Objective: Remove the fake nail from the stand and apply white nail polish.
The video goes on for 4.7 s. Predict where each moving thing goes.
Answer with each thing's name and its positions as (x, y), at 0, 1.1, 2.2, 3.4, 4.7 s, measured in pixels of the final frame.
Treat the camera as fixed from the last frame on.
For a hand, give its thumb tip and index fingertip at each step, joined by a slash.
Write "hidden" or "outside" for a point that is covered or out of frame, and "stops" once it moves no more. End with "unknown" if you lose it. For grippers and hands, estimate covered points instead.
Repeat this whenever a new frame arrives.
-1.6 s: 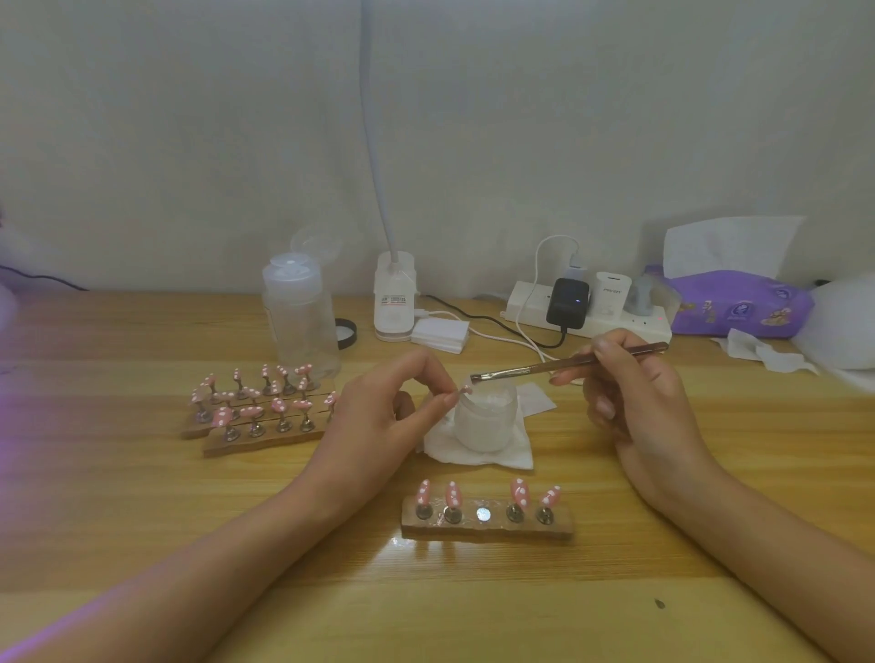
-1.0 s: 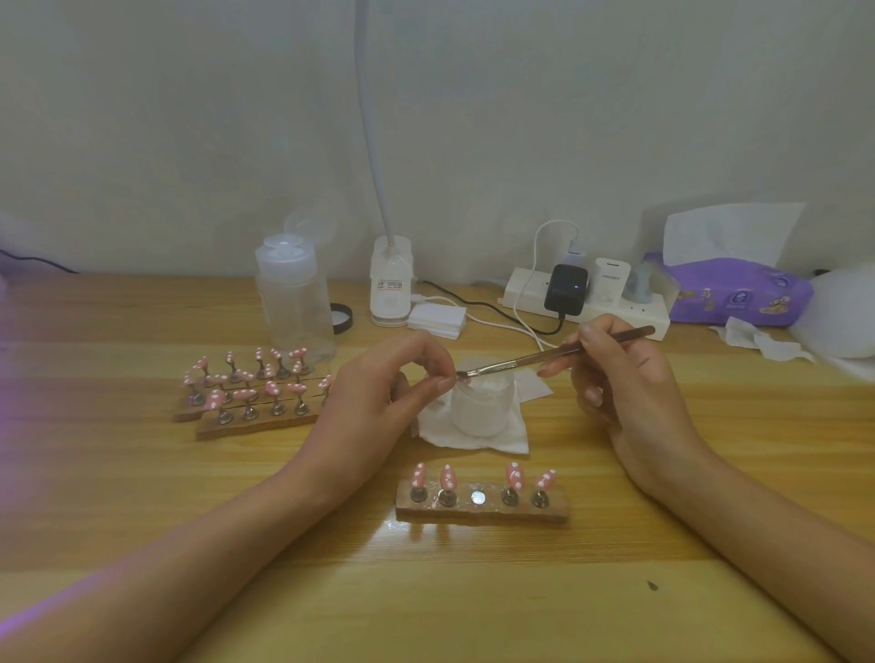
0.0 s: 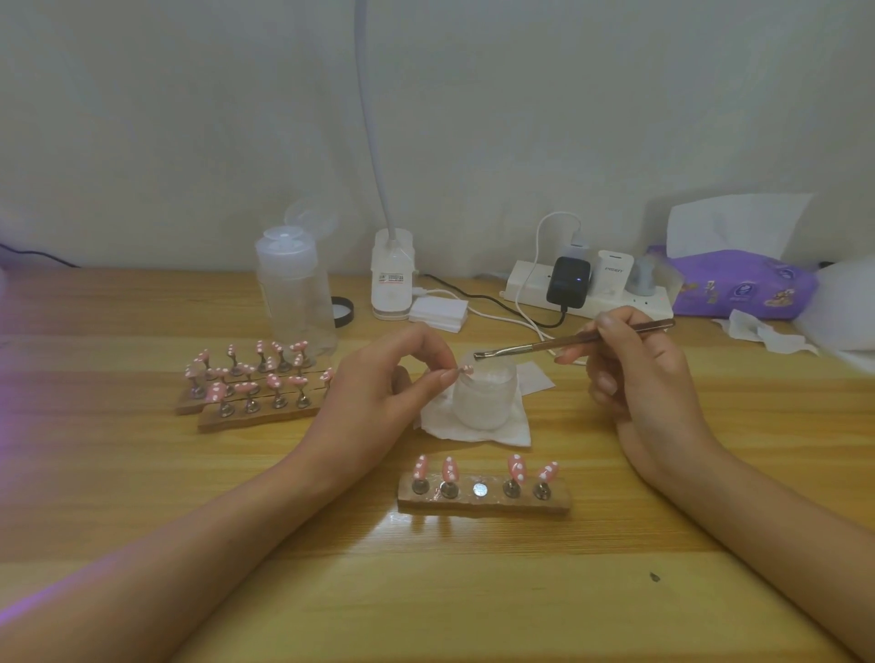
brown-handled nail brush: (574, 339) (591, 341) (570, 338) (562, 347) (592, 338)
pink polka-dot fake nail: (465, 370) (464, 368) (464, 370) (465, 369) (434, 340)
left hand: (453, 375)/(451, 379) (456, 374)/(447, 381) (456, 375)/(449, 380) (455, 376)/(446, 381) (443, 353)/(448, 344)
right hand: (595, 314)/(591, 333) (610, 309)/(610, 332) (600, 306)/(600, 331) (587, 316)/(583, 337) (617, 308)/(613, 329)

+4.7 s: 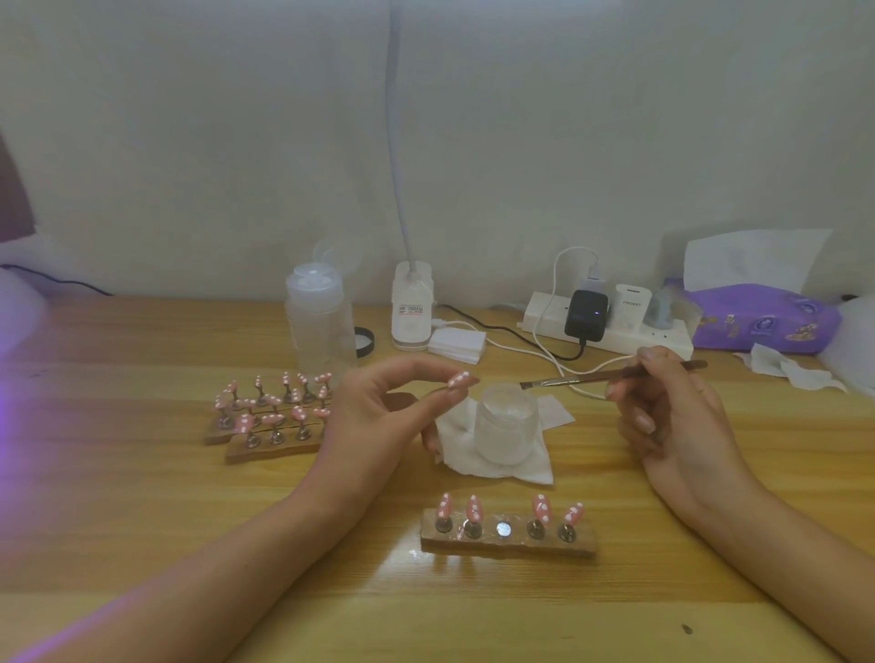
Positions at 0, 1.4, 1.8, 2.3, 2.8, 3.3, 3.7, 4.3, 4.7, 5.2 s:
brown-handled nail brush: (612, 375) (615, 374) (614, 376) (614, 377) (606, 368) (575, 362) (588, 366) (573, 377) (592, 366) (608, 379)
pink polka-dot fake nail: (459, 380) (518, 526) (506, 515) (496, 517) (513, 504) stops
pink polka-dot fake nail: (444, 504) (444, 504) (444, 504) (444, 504) (435, 511) (434, 520) (463, 539) (458, 525) (439, 496) (450, 506)
wooden nail stand: (507, 535) (507, 535) (507, 535) (507, 535) (507, 535) (504, 548) (535, 550) (533, 551) (507, 514) (514, 524)
left hand: (466, 391)/(471, 380) (526, 542)/(523, 532) (529, 537)/(520, 531) (520, 551)/(511, 500) (443, 535)/(446, 526) (437, 524)/(448, 529) (460, 538)/(472, 545) (471, 558)/(475, 544) (451, 525)/(455, 520) (448, 523)/(455, 518)
right hand: (637, 345)/(634, 366) (636, 344)/(636, 366) (637, 345)/(633, 368) (636, 347)/(632, 368) (628, 328)/(623, 360) (572, 333)/(577, 364) (595, 332)/(588, 360) (555, 365)/(560, 385) (603, 331)/(599, 358) (636, 349)/(625, 372)

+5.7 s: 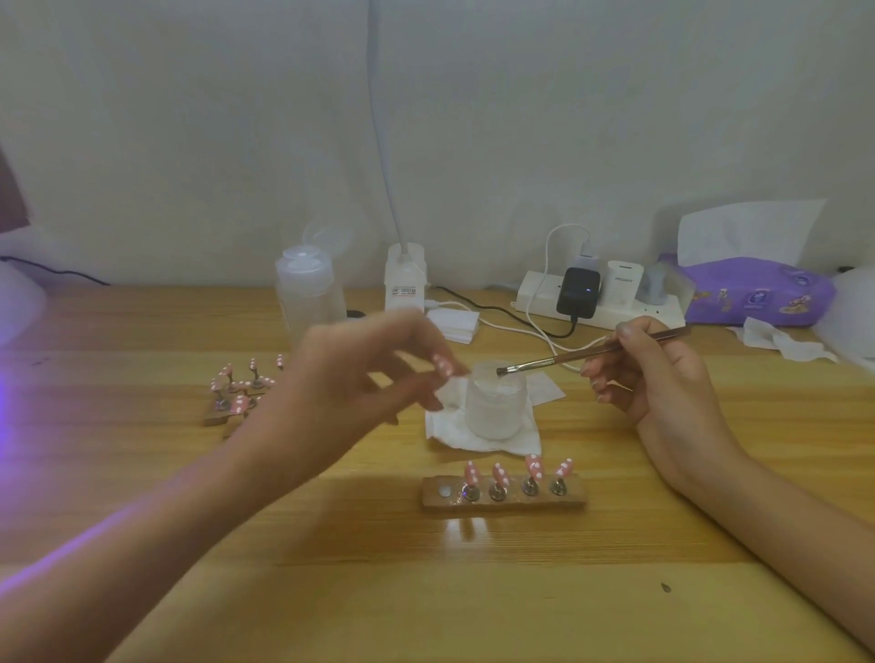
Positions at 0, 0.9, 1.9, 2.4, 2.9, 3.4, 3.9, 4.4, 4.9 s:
brown-handled nail brush: (592, 351) (588, 341) (574, 357) (570, 356) (567, 355) (568, 354) (576, 349) stops
pink polka-dot fake nail: (444, 365) (471, 371) (473, 381) stops
left hand: (449, 377)/(449, 381) (465, 382)/(459, 379) (470, 385)/(461, 389) (467, 389)/(460, 390) (467, 388)/(459, 391) (469, 388)/(459, 392) (472, 390)/(461, 393) stops
right hand: (617, 324)/(609, 344) (618, 313)/(611, 330) (597, 324)/(602, 346) stops

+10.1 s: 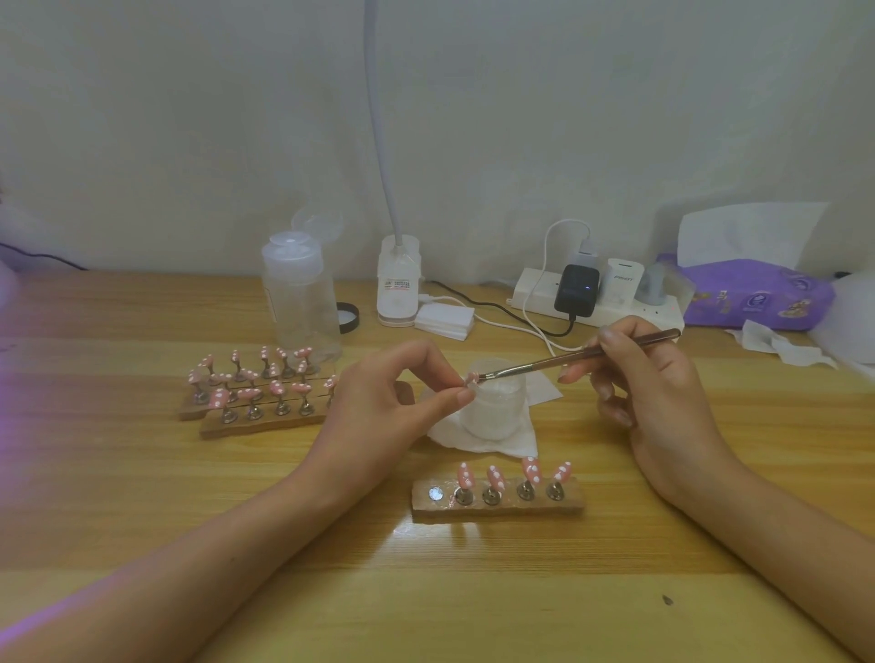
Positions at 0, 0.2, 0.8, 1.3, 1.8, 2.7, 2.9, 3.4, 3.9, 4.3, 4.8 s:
brown-handled nail brush: (578, 355) (576, 352) (621, 344) (641, 352) (613, 354) (614, 351) (612, 348) (594, 352) (607, 352) (617, 339) (564, 335)
pink polka-dot fake nail: (472, 380) (470, 381) (470, 380) (471, 380) (446, 301) (435, 472) (427, 473) (424, 474) stops
pink polka-dot fake nail: (530, 470) (530, 470) (530, 470) (530, 470) (530, 470) (530, 470) (530, 470) (530, 470) (522, 486) (490, 344) (451, 342)
left hand: (472, 394)/(457, 398) (472, 392)/(457, 396) (472, 394)/(455, 398) (471, 392)/(457, 396) (465, 330)/(448, 326) (455, 524)/(445, 487) (446, 517)/(446, 480) (521, 527)/(506, 472) (532, 485)/(513, 486) (499, 343)/(483, 352) (458, 356)/(464, 355)
right hand: (602, 326)/(597, 346) (602, 322)/(598, 344) (648, 307)/(646, 334) (661, 332)/(661, 333) (658, 336)/(663, 336) (655, 329)/(657, 338) (646, 326)/(647, 339) (630, 322)/(634, 343) (633, 322)/(637, 345) (651, 295)/(646, 327) (564, 297)/(575, 332)

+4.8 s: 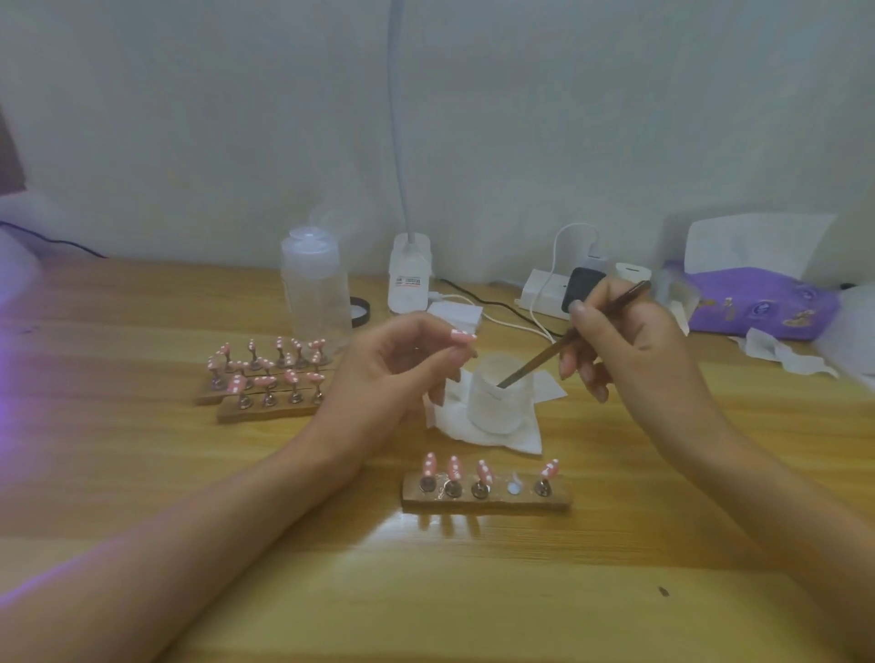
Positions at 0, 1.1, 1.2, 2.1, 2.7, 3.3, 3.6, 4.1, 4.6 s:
brown-handled nail brush: (571, 335) (592, 346) (590, 345) (584, 349) (581, 349) (580, 349) (577, 350) (573, 350) (584, 347)
pink polka-dot fake nail: (463, 338) (481, 369) stops
left hand: (469, 351)/(474, 351) (470, 378)/(463, 382) stops
right hand: (573, 298)/(583, 332) (628, 316)/(619, 337) (626, 314)/(618, 337) (614, 312)/(612, 345) (611, 312)/(604, 342) (615, 312)/(604, 338) (611, 313)/(598, 339) (614, 314)/(598, 340) (615, 315)/(609, 340)

